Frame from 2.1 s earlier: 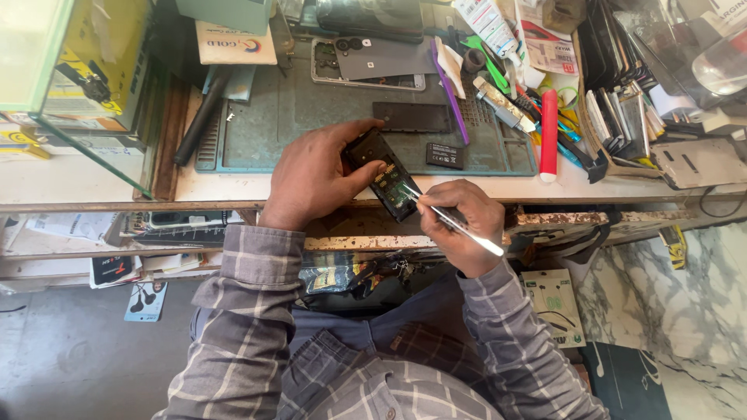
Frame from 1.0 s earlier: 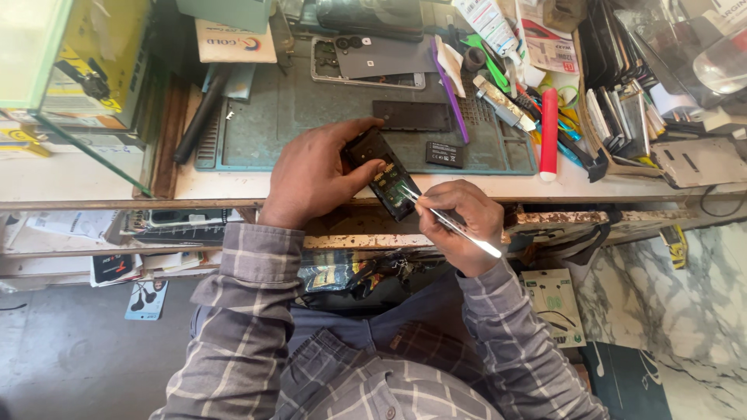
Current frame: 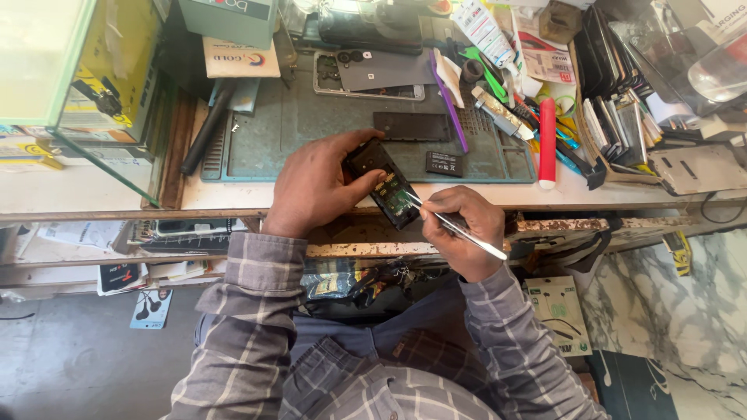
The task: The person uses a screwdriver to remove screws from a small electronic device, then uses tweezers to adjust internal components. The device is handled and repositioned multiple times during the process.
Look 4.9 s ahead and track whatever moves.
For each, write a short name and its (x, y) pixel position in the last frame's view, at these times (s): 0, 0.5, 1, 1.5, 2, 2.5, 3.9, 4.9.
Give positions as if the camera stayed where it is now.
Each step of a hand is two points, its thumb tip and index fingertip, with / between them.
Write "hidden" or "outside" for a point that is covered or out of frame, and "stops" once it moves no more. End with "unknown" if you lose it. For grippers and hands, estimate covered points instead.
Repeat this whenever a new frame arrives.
metal tweezers: (455, 228) (452, 234) (449, 240) (446, 238) (440, 239) (435, 239) (439, 239) (438, 230)
right hand: (422, 214)/(429, 207) (421, 216)/(431, 211) (417, 220)/(425, 216) (414, 221)/(423, 216) (409, 225)/(414, 221) (408, 225)/(416, 221) (408, 223)/(417, 219) (404, 225)/(416, 209)

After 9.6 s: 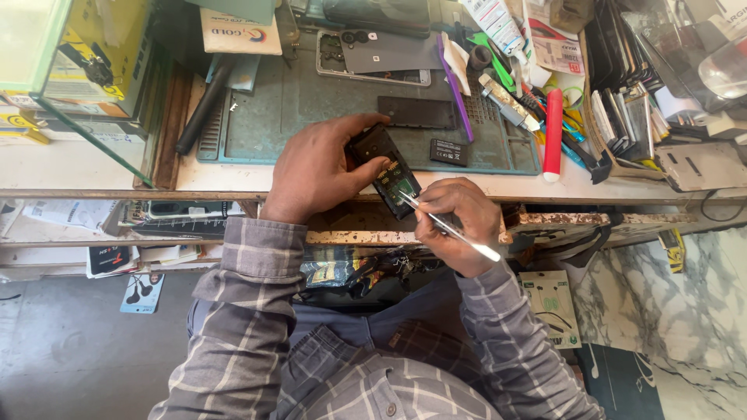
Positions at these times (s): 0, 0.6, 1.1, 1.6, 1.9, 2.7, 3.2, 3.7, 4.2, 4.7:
metal tweezers: (449, 228) (449, 219) (449, 222) (453, 220) (451, 220) (455, 221) (479, 195) (462, 206) (457, 219) (450, 222)
right hand: (416, 211)/(427, 205) (419, 207)/(429, 202) (418, 207)/(431, 202) (419, 207)/(429, 201) (418, 208)/(428, 202) (418, 208)/(429, 203) (453, 192)/(452, 173) (438, 199)/(435, 189) (431, 207)/(422, 197) (426, 208)/(420, 198)

